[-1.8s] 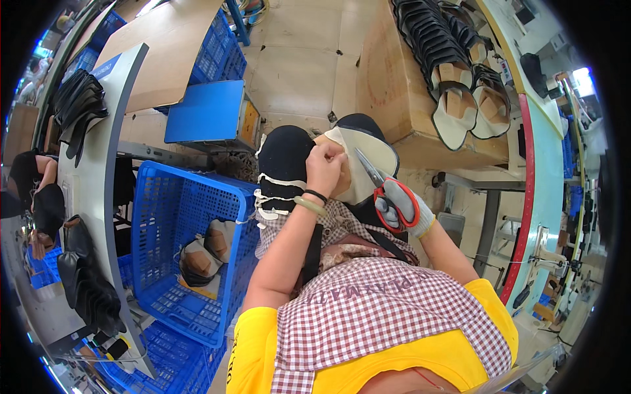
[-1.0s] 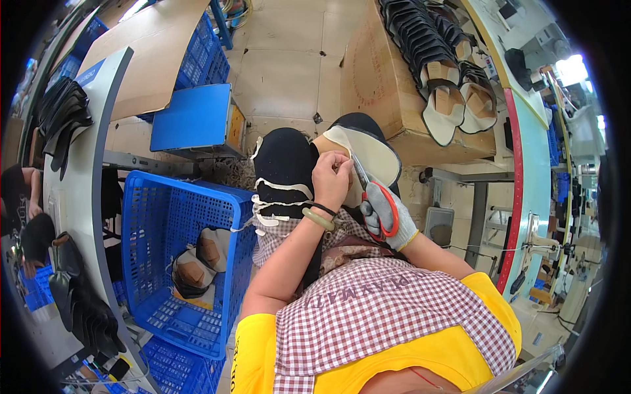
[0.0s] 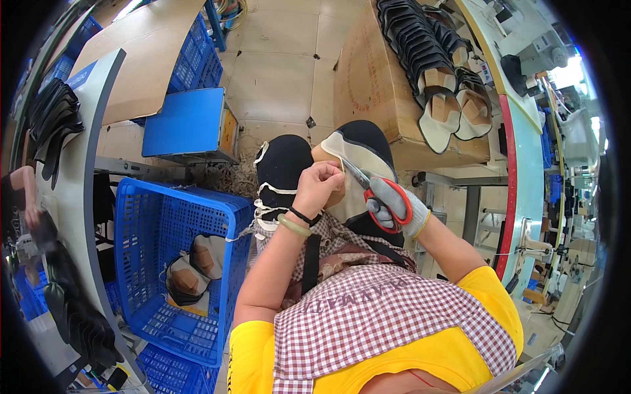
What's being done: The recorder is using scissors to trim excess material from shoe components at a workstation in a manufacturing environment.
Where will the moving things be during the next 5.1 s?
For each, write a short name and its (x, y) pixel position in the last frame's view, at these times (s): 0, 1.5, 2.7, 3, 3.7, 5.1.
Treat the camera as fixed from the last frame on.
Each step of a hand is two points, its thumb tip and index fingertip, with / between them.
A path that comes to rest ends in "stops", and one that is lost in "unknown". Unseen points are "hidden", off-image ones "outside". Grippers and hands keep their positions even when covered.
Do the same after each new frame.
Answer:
red-handled scissors: (373, 189) (352, 176) (351, 183) (339, 195) (365, 225) (419, 170)
cream-lined black shoe upper: (355, 169) (351, 164) (332, 168) (314, 165) (337, 190) (402, 197)
left hand: (342, 176)/(341, 176) (335, 194)/(333, 195) (306, 169)/(307, 176) (304, 193)/(303, 203) (348, 243)/(342, 246) (405, 229)/(409, 220)
right hand: (375, 180)/(364, 184) (354, 158)/(345, 176) (359, 166)/(346, 181) (347, 179)/(329, 192) (375, 219)/(345, 212) (411, 183)/(400, 163)

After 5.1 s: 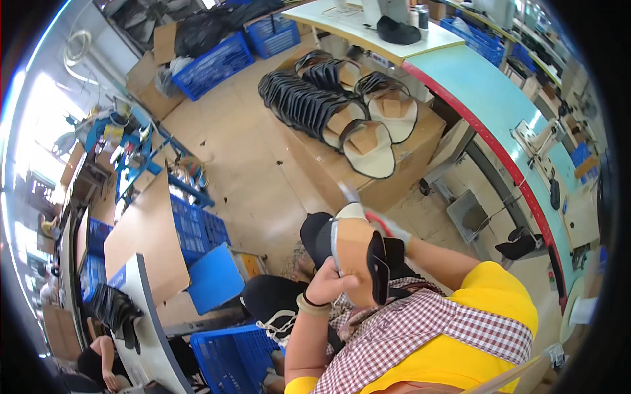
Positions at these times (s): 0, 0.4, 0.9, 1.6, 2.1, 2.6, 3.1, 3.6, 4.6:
red-handled scissors: (367, 214) (376, 194) (420, 176) (418, 163) (404, 129) (453, 80) (458, 76) (454, 76) (452, 78)
cream-lined black shoe upper: (357, 251) (333, 232) (371, 166) (362, 163) (361, 149) (374, 163) (352, 147) (364, 137) (367, 141)
short stack of shoe uppers: (388, 104) (388, 104) (388, 104) (388, 104) (388, 104) (388, 104) (388, 104) (388, 104) (377, 113)
left hand: (359, 279)/(366, 266) (324, 245)/(326, 235) (344, 156)/(330, 130) (349, 162)/(326, 158) (341, 152)/(334, 156) (358, 161)/(326, 149) (331, 136)/(321, 115) (352, 123)/(340, 99) (372, 105)/(358, 80)
right hand: (364, 231)/(351, 220) (365, 208)/(354, 194) (407, 178)/(419, 167) (409, 159)/(423, 155) (395, 124)/(403, 121) (447, 81)/(454, 78) (456, 75)/(461, 75) (455, 77)/(458, 75) (450, 80)/(456, 74)

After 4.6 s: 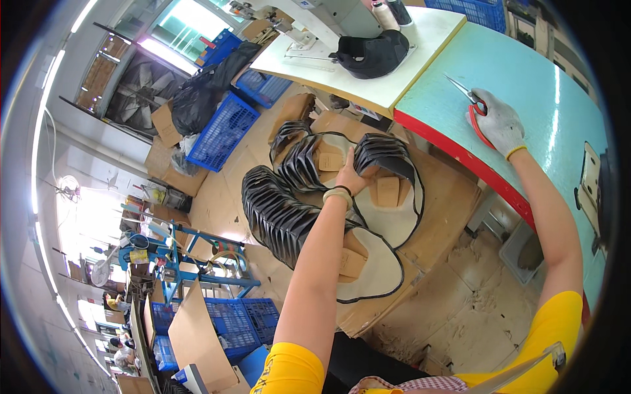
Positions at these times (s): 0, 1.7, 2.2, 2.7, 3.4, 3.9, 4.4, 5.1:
red-handled scissors: (475, 106) (493, 102) hidden hidden (264, 386) outside outside outside
short stack of shoe uppers: (386, 185) (361, 170) stops
left hand: (374, 183)/(348, 149) (238, 388)/(235, 385) outside outside outside outside outside outside
right hand: (473, 112)/(479, 94) (472, 93)/(471, 82) (485, 136)/(484, 125) (462, 253)/(463, 246) (271, 392)/(259, 383) outside outside outside

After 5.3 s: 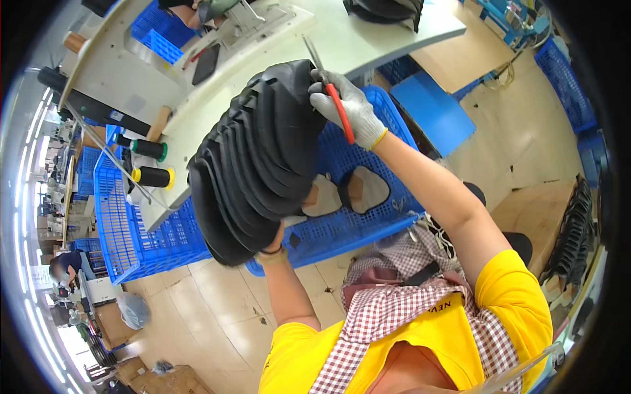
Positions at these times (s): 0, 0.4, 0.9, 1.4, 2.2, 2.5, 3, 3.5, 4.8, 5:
red-handled scissors: (331, 94) (409, 145) (519, 232) (517, 252) (516, 246) (523, 246) (531, 258) (495, 306) (484, 296) (482, 300)
long stack of black shoe uppers: (256, 158) (350, 183) (354, 173) (350, 173) (360, 176) stops
cream-lined black shoe upper: hidden hidden hidden (377, 191) (483, 238) (490, 258) (498, 244) (505, 244) stops
left hand: (277, 205)/(259, 194) (340, 214)/(349, 190) (377, 184)/(376, 185) (358, 176)/(360, 167) (475, 205)/(479, 203) (480, 230)/(482, 235) (477, 263)/(475, 264) (489, 260)/(492, 248) (487, 257)/(485, 256) (485, 263)/(482, 265)
right hand: (313, 103)/(314, 85) (398, 140)/(403, 132) (521, 230)/(518, 215) (518, 252)/(516, 233) (515, 239)/(526, 230) (522, 245)/(527, 246) (532, 256)/(535, 254) (500, 312)/(497, 290) (495, 299)/(484, 280) (494, 300)/(482, 282)

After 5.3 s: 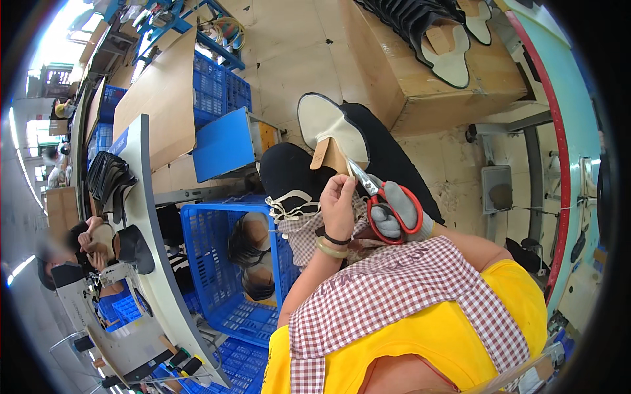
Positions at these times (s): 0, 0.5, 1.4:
red-handled scissors: (380, 196) (379, 191) (403, 204)
cream-lined black shoe upper: (332, 138) (338, 143) (352, 163)
left hand: (349, 179)/(352, 180) (363, 198)/(361, 200) (347, 190)/(349, 191)
right hand: (389, 182)/(366, 184) (386, 174)/(368, 173) (410, 191)/(389, 192)

